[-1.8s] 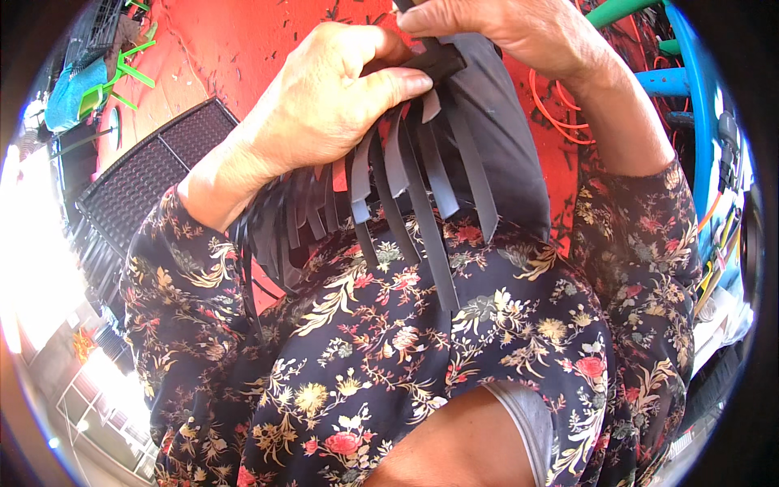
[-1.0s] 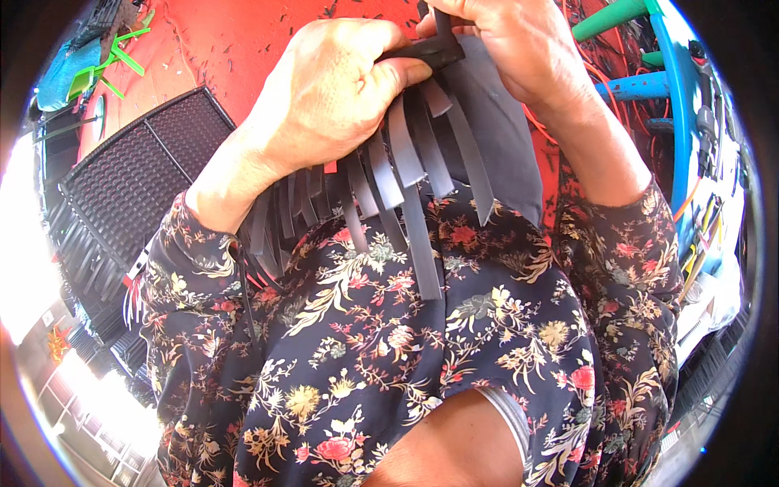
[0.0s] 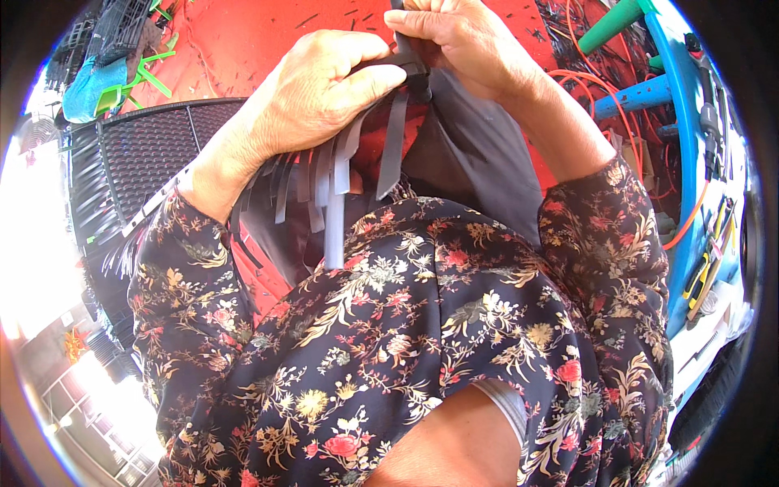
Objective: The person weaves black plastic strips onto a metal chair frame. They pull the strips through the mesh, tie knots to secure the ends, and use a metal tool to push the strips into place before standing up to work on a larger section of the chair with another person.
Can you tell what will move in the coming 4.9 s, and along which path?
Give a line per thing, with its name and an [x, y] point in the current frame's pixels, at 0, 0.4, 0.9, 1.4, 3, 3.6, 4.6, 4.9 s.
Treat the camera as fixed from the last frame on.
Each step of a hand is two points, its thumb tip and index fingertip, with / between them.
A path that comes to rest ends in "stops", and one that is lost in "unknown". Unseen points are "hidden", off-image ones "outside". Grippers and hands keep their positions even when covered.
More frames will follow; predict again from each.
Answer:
black woven chair frame with loose strip ends: [280, 173] [274, 178] [280, 188] [277, 187] [271, 183] [276, 180] [295, 154] [284, 115]
left hand: [396, 79]/[375, 79] [401, 80]/[383, 81] [408, 88]/[388, 86] [402, 83]/[386, 81] [393, 85]/[386, 85] [396, 88]/[400, 86] [377, 78]/[400, 68] [356, 42]/[380, 26]
right hand: [389, 20]/[394, 42] [391, 19]/[399, 40] [381, 20]/[393, 41] [435, 25]/[410, 39] [394, 21]/[392, 35] [409, 69]/[388, 50] [475, 81]/[474, 46] [454, 52]/[454, 32]

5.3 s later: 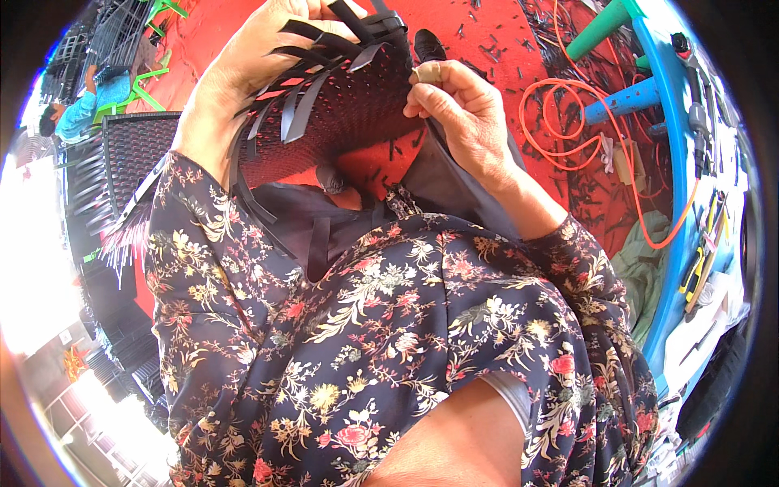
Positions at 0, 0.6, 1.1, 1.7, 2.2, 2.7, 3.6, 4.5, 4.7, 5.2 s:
black woven chair frame with loose strip ends: [310, 128] [304, 111] [307, 129] [315, 133] [317, 129] [314, 138] [317, 140] [318, 125] stops
left hand: [353, 46]/[373, 35] [373, 39]/[379, 37] [381, 56]/[384, 57] [368, 64]/[384, 53] [374, 62]/[389, 53] [376, 71]/[396, 53] [386, 72]/[406, 62] [387, 63]/[400, 56] [382, 61]/[392, 55] [379, 61]/[390, 53]
right hand: [417, 89]/[411, 78] [412, 64]/[399, 52] [401, 39]/[406, 26] [386, 33]/[411, 23] [387, 24]/[408, 14] [405, 18]/[399, 18] [431, 80]/[433, 53] [426, 100]/[430, 81] [424, 100]/[429, 79] [415, 96]/[424, 69]

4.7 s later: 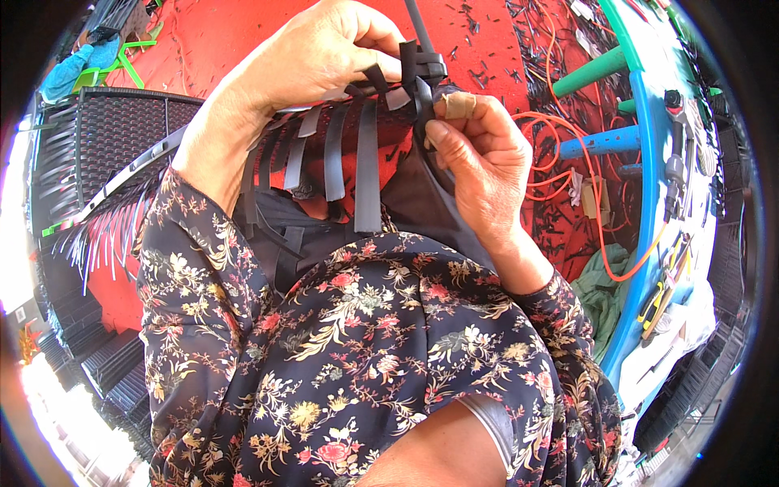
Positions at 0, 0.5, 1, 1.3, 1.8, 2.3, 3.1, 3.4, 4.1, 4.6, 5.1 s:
black woven chair frame with loose strip ends: [304, 136] [305, 136] [300, 126] [297, 132] [295, 136] [286, 147] [285, 147] [281, 151] [288, 166] [290, 166] [298, 163]
left hand: [395, 76]/[404, 70] [391, 75]/[402, 68] [389, 75]/[407, 60] [393, 77]/[406, 64] [399, 69]/[394, 72] [402, 83]/[395, 76] [391, 88]/[400, 84] [387, 96]/[401, 92] [407, 90]/[405, 87] [386, 102]/[401, 94] [422, 95]/[419, 95]
right hand: [430, 127]/[441, 105] [421, 120]/[438, 93] [421, 101]/[451, 68] [427, 108]/[456, 71] [427, 126]/[448, 82] [425, 128]/[444, 76] [437, 133]/[436, 61] [437, 136]/[440, 59] [439, 126]/[464, 87] [432, 14]/[438, 21] [461, 49]/[464, 16]

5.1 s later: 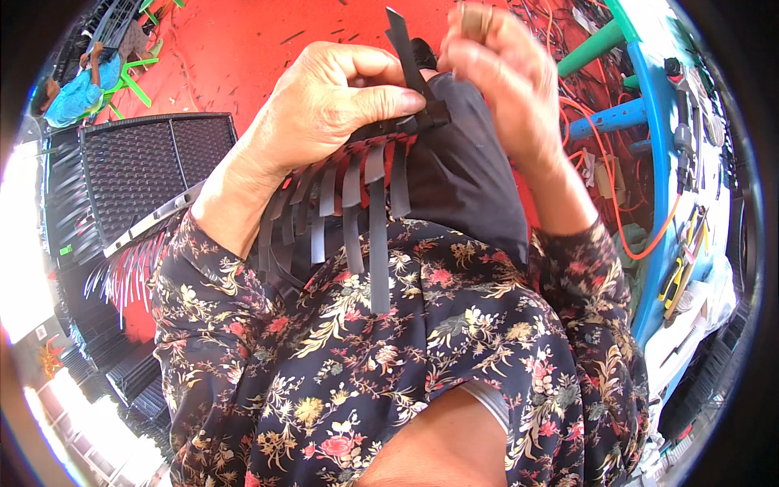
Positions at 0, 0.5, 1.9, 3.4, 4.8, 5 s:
black woven chair frame with loose strip ends: [310, 177] [202, 188] [156, 223] [194, 173] stops
left hand: [417, 101]/[415, 100] [439, 113]/[411, 118] [471, 102]/[432, 107] [498, 57]/[472, 53] [491, 50]/[473, 51] [487, 57]/[468, 51]
right hand: [449, 52]/[447, 18] [418, 155]/[415, 109] [459, 94]/[459, 95] [511, 59]/[494, 52] [529, 53]/[501, 42] [527, 53]/[498, 44]

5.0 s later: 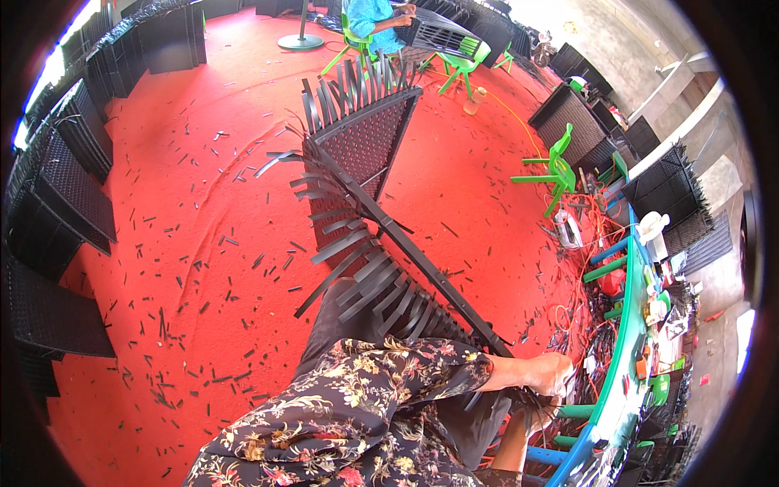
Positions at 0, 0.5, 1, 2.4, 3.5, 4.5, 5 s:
black woven chair frame with loose strip ends: [359, 213] [362, 213] [362, 213] [362, 213] [399, 233] [410, 247] [408, 246]
right hand: [558, 399]/[552, 385] [558, 398]/[554, 384] [556, 397]/[553, 384] [590, 400]/[587, 390] unknown

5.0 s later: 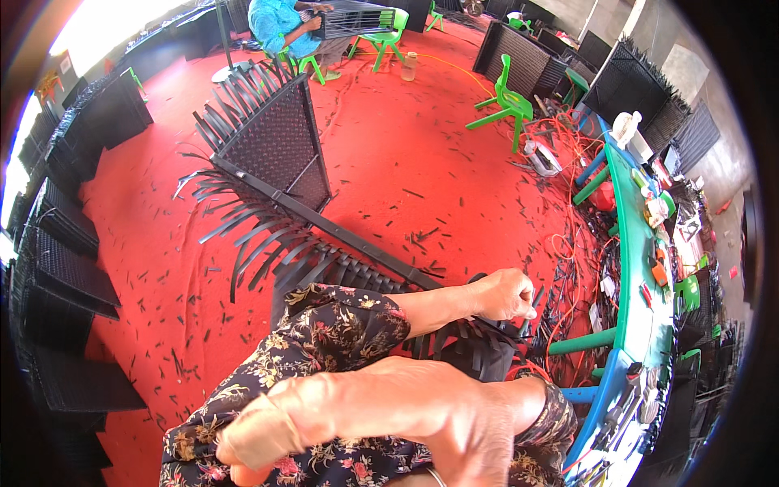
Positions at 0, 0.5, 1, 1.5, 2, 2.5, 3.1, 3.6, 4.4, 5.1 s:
black woven chair frame with loose strip ends: [295, 213] [300, 206] [302, 183] [213, 153] [229, 160] [235, 154] stops
left hand: [534, 319]/[522, 313] [540, 318]/[527, 310] [491, 223]/[479, 210] [334, 158]/[316, 155] [353, 199]/[330, 195] [343, 163]/[327, 168] [318, 116]/[315, 117] [355, 91]/[354, 94] [353, 82]/[351, 84] [360, 84]/[359, 87]
right hand: outside/[264, 449] [582, 331]/[570, 317] [485, 245]/[461, 234] [382, 148]/[386, 147] [523, 187]/[523, 188] [385, 27]/[384, 29] [322, 4]/[325, 6] [318, 14]/[323, 15] [333, 11]/[335, 12] [318, 14]/[319, 16]

